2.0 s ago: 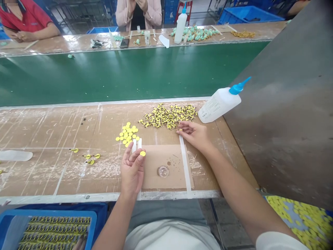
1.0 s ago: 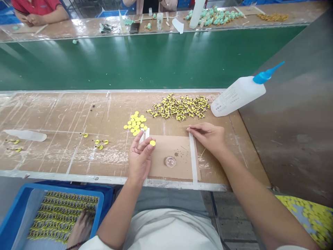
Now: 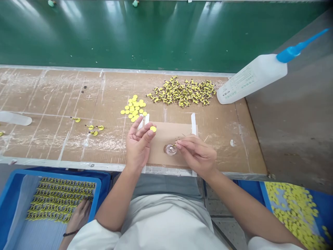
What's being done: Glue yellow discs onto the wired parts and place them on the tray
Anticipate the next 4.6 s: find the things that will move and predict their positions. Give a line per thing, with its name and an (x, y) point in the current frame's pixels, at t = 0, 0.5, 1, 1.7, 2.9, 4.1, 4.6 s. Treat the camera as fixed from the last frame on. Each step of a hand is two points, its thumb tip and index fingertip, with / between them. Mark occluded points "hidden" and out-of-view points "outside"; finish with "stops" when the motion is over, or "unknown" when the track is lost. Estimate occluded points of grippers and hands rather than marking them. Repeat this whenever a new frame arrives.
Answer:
yellow disc: (153, 128) (153, 129) (153, 128) (153, 129) (153, 129) (164, 133) (166, 136)
small yellow and black wired part: (175, 144) (173, 146) (176, 143) (175, 145) (178, 142) (179, 125) (172, 130)
left hand: (153, 131)/(142, 118) (153, 131)/(142, 117) (153, 130)/(142, 117) (153, 131)/(142, 118) (153, 131)/(143, 118) (164, 134)/(154, 120) (166, 137)/(155, 122)
right hand: (179, 147)/(177, 144) (178, 148)/(175, 145) (181, 147)/(178, 143) (180, 148)/(176, 144) (182, 144)/(182, 141) (182, 120)/(179, 117) (177, 131)/(175, 126)

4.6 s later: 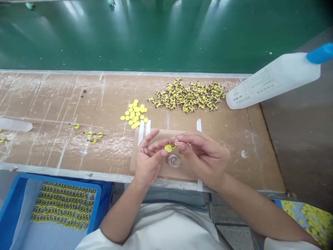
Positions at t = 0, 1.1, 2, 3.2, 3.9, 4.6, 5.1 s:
small yellow and black wired part: (174, 145) (171, 146) (170, 147) stops
left hand: (167, 151)/(156, 131) (167, 151)/(157, 131) (168, 152)/(156, 132) (166, 151)/(155, 132) (166, 150)/(156, 134) (166, 150)/(157, 140) (168, 151)/(158, 142)
right hand: (180, 145)/(178, 141) (177, 149)/(175, 143) (175, 149)/(174, 144) (176, 150)/(173, 147) (176, 149)/(171, 148) stops

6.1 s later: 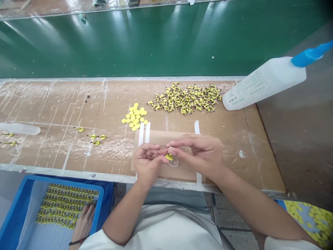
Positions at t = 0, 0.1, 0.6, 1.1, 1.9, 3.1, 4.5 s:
yellow disc: (169, 158) (169, 159) (172, 162) (174, 162) (176, 163) (177, 165) (173, 154)
small yellow and black wired part: (170, 154) (169, 155) (173, 154) (174, 156) (175, 156) (178, 158) (176, 152)
left hand: (168, 156)/(157, 148) (168, 158)/(156, 149) (169, 159)/(156, 151) (170, 163)/(155, 150) (173, 166)/(157, 155) (176, 170)/(156, 155) (172, 160)/(157, 145)
right hand: (172, 152)/(171, 147) (172, 153)/(172, 149) (173, 157)/(174, 152) (173, 157)/(173, 151) (183, 163)/(181, 168) (185, 165)/(182, 167) (181, 163)/(178, 147)

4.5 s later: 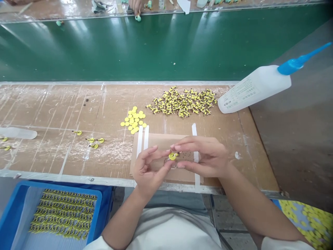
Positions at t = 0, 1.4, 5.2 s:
yellow disc: (172, 157) (163, 137) (94, 131)
small yellow and black wired part: (175, 154) (164, 136) (92, 129)
left hand: (171, 163)/(156, 148) (137, 172)/(136, 166) unknown
right hand: (179, 165)/(177, 150) (166, 135)/(170, 130) unknown

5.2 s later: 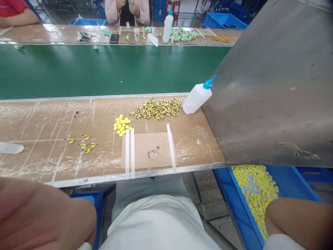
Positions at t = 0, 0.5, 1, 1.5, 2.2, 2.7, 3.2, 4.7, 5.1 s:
yellow disc: hidden hidden (197, 138) (156, 118) (153, 129) (151, 128) (151, 128) (149, 128) (144, 124)

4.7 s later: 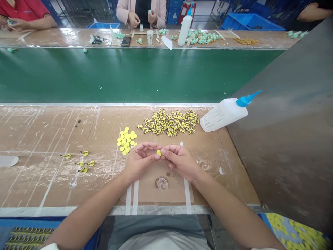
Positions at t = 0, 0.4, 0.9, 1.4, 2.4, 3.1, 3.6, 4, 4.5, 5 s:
yellow disc: (159, 153) (154, 147) (151, 144) (151, 143) (150, 145) (136, 175) stops
small yellow and black wired part: hidden (173, 134) (173, 134) (179, 132) (177, 135) (166, 180) (161, 184) stops
left hand: (159, 157)/(155, 147) (154, 150)/(150, 141) (152, 147)/(149, 141) (151, 146)/(150, 140) (150, 148)/(149, 140) (136, 180)/(134, 170) stops
right hand: (161, 152)/(160, 156) (175, 136)/(174, 132) (170, 138)/(170, 134) (179, 129)/(178, 133) (180, 135)/(183, 132) (171, 183)/(172, 176) (167, 186)/(165, 184) (166, 186)/(163, 185) (169, 185)/(167, 183) (167, 185)/(162, 185)

